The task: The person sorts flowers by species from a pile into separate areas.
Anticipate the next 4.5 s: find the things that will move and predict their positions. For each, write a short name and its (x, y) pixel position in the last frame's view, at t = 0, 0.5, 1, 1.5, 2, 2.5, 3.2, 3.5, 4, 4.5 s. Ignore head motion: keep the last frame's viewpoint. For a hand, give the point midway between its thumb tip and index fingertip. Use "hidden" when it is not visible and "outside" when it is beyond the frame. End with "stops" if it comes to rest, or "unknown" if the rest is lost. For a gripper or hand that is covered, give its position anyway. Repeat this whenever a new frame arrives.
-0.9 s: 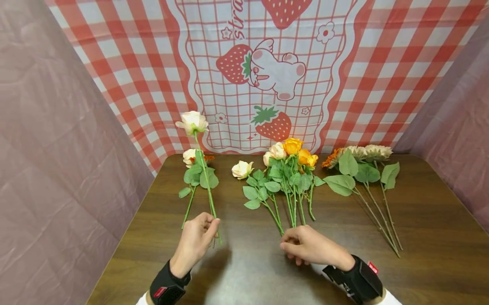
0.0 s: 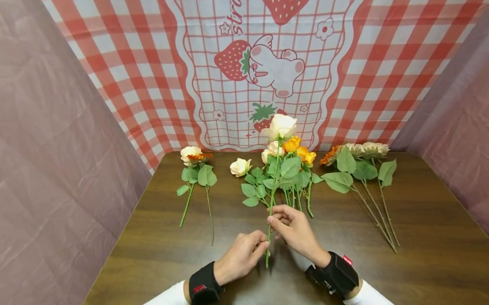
cream rose: (276, 180) (264, 183) (260, 186) (262, 187) stops
orange sunflower: (206, 182) (206, 182) (206, 182) (206, 182) (206, 182) (206, 182) (202, 175) (211, 169) (234, 154) (249, 158)
left hand: (272, 244) (256, 238) (249, 240) (244, 239) (209, 213) (215, 214) (207, 212) (216, 209) (238, 207) (253, 217)
right hand: (272, 216) (269, 209) (272, 209) (270, 209) (267, 223) (267, 224) (265, 227) (265, 228) (261, 224) (255, 229)

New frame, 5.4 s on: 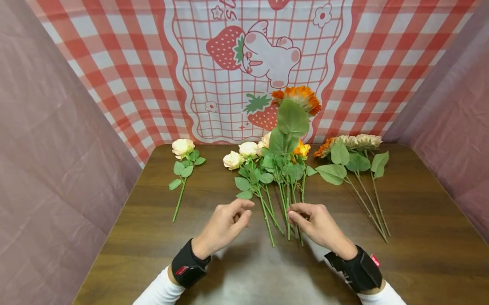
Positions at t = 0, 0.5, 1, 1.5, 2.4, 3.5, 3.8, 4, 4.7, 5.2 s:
orange sunflower: (289, 146) (336, 158) (333, 167) (335, 168) (333, 172) stops
left hand: (257, 209) (259, 212) (261, 213) (263, 216) (264, 222) (265, 227) (260, 226) (257, 226) (246, 224) (224, 213)
right hand: (292, 213) (337, 204) (353, 207) (352, 213) (347, 218) (351, 222) (351, 221) (351, 220) (347, 222) (346, 209)

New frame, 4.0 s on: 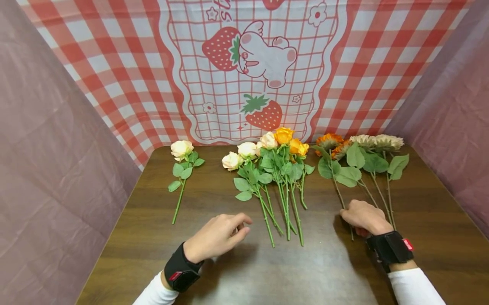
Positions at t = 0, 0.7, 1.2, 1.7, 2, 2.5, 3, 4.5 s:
short-stemmed cream rose: (184, 175) (184, 175) (184, 175) (184, 175) (184, 175) (185, 175) (186, 168) (244, 171)
left hand: (256, 226) (245, 224) (222, 214) (206, 203) (189, 201) (184, 206) (189, 205) (248, 210)
right hand: (351, 219) (346, 220) (346, 208) (345, 209) (345, 209) (341, 209) (315, 213) (255, 199)

